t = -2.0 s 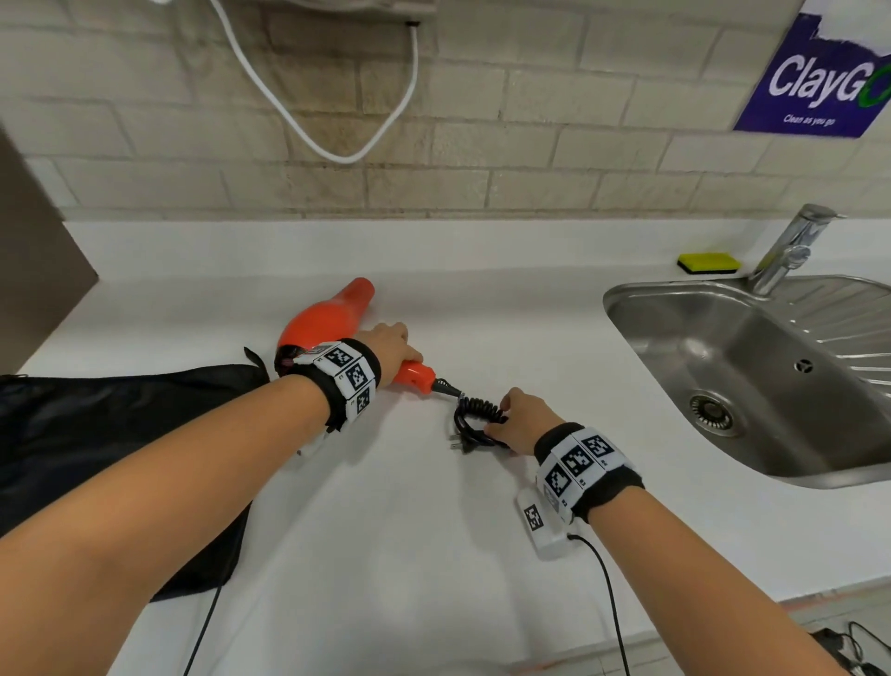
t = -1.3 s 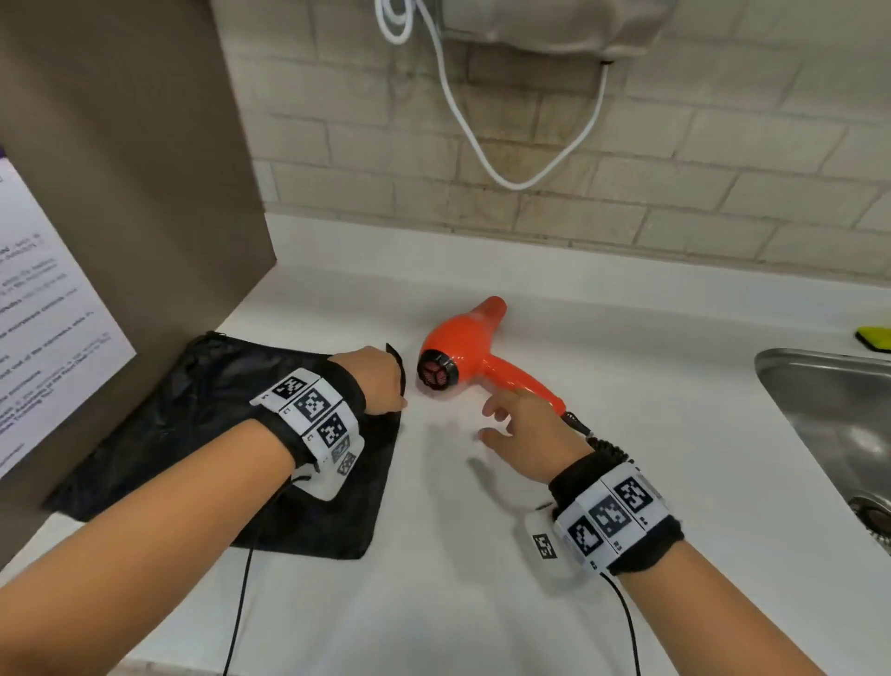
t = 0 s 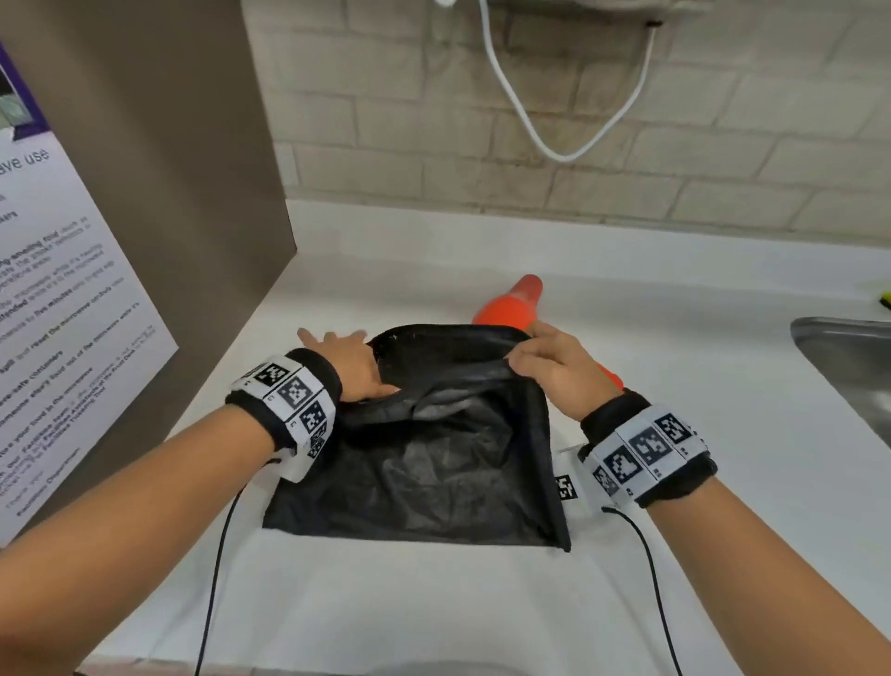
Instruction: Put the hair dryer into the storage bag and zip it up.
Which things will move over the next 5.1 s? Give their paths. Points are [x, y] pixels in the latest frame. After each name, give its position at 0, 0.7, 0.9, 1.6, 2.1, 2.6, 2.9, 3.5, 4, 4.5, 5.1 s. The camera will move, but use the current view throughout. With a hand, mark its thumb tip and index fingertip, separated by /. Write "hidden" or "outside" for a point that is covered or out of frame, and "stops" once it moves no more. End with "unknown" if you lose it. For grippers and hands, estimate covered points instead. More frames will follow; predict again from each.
orange hair dryer with black cord: [510, 312] [510, 312] [510, 312] [510, 312] [510, 312] [510, 312] [511, 321] [519, 327] [551, 273] [541, 204] [487, 290]
black zippered storage bag: [425, 439] [450, 387] [464, 381] [457, 406] [464, 413] [463, 407] [460, 402] [460, 403] [456, 396] [456, 402] [446, 376]
left hand: [397, 394]/[372, 393] [413, 340]/[407, 299] [403, 415]/[415, 307] [392, 440]/[397, 353] [401, 443]/[409, 355] [409, 429]/[415, 352] [400, 386]/[411, 358] [394, 365]/[414, 340] [386, 358]/[411, 330] [412, 368]/[443, 322] [403, 320]/[419, 298]
right hand: [499, 356]/[498, 380] [525, 369]/[495, 370] [513, 371]/[518, 345] [543, 376]/[544, 368] [646, 419]/[654, 409] [562, 386]/[608, 371] [561, 383]/[596, 392] [572, 406]/[581, 394] [599, 357]/[602, 354] [497, 344]/[509, 338] [517, 411]/[518, 394]

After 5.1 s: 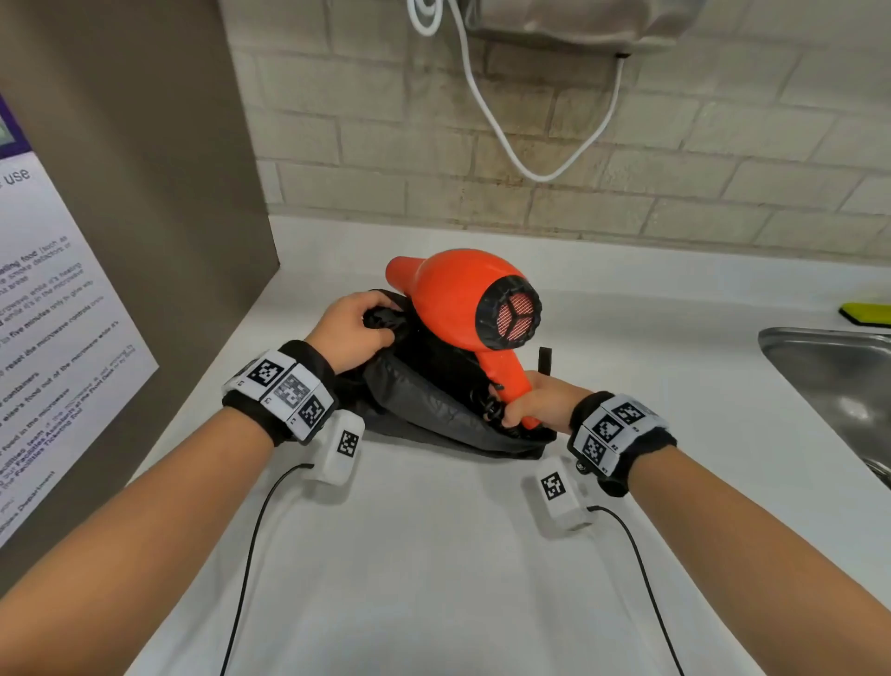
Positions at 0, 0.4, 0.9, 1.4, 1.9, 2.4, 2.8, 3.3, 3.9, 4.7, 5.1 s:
orange hair dryer with black cord: [471, 307] [474, 312] [496, 292] [497, 302] [479, 312] [482, 309] [508, 298] [518, 303] [432, 250] hidden hidden
black zippered storage bag: [432, 390] [428, 401] [425, 394] [426, 387] [425, 397] [451, 367] [454, 366] [473, 366] [454, 325] [472, 346] [483, 341]
left hand: [389, 335]/[403, 313] [364, 298]/[390, 316] [400, 315]/[398, 310] [350, 317]/[395, 288] [378, 297]/[419, 262] [418, 249]/[464, 229] [481, 301]/[489, 230] [504, 369]/[528, 237] [431, 309]/[430, 212] [404, 283]/[413, 254] [378, 249]/[397, 251]
right hand: [502, 424]/[502, 407] [518, 442]/[504, 417] [495, 398]/[495, 377] [505, 408]/[510, 386] [515, 401]/[512, 378] [524, 393]/[508, 363] [509, 392]/[498, 363] [502, 373]/[495, 380] [561, 355]/[570, 358] [609, 300]/[601, 303] [635, 265]/[627, 264]

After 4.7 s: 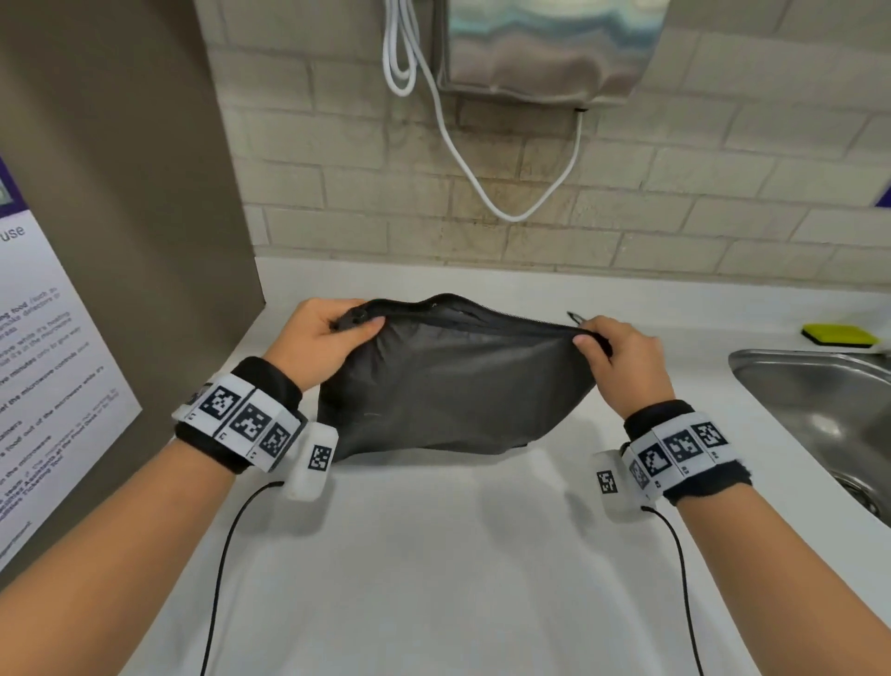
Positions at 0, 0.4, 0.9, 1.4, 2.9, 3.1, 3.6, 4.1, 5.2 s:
black zippered storage bag: [452, 379] [462, 374] [443, 386] [431, 393] [464, 410] [465, 410] [461, 412] [452, 403] [414, 342]
left hand: [385, 321]/[393, 293] [359, 290]/[377, 291] [367, 299]/[386, 300] [419, 327]/[420, 327] [461, 328]/[457, 331] [453, 344]/[454, 335] [436, 352]/[443, 339] [388, 413]/[396, 395] [304, 302]/[316, 283]
right hand: [579, 331]/[573, 334] [601, 298]/[594, 297] [504, 345]/[508, 357] [435, 331]/[440, 334] [534, 330]/[534, 342] [539, 329]/[537, 340] [615, 374]/[612, 384] [579, 378]/[579, 376] [535, 288]/[508, 284]

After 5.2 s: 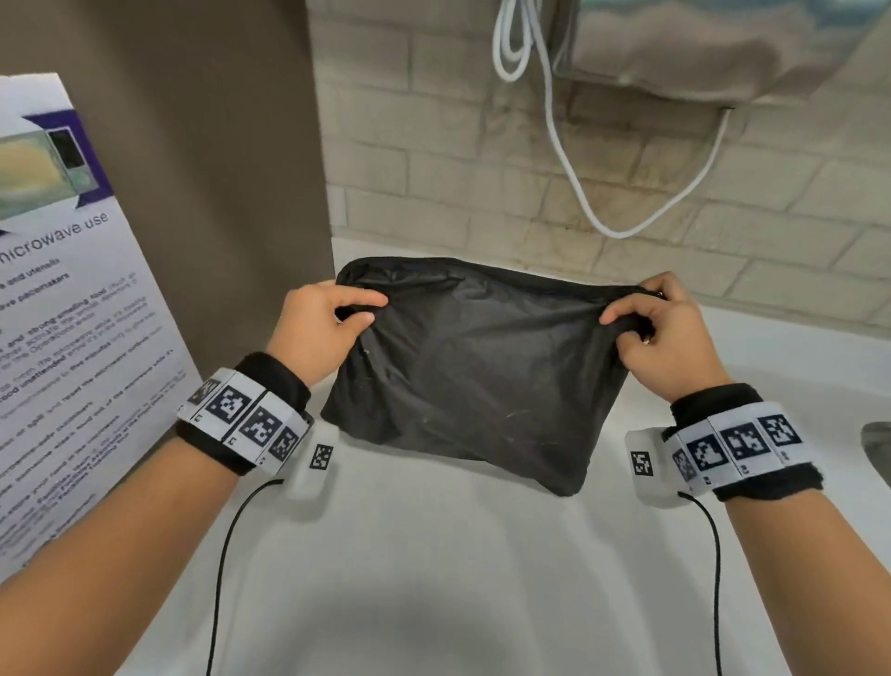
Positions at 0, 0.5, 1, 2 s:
black zippered storage bag: [477, 369] [413, 343] [395, 353] [397, 329]
left hand: [367, 310]/[383, 291] [329, 262]/[330, 264] [324, 274]/[323, 278] [343, 325]/[362, 272]
right hand: [630, 328]/[598, 318] [522, 292]/[498, 284] [487, 314]/[474, 295] [431, 360]/[432, 328]

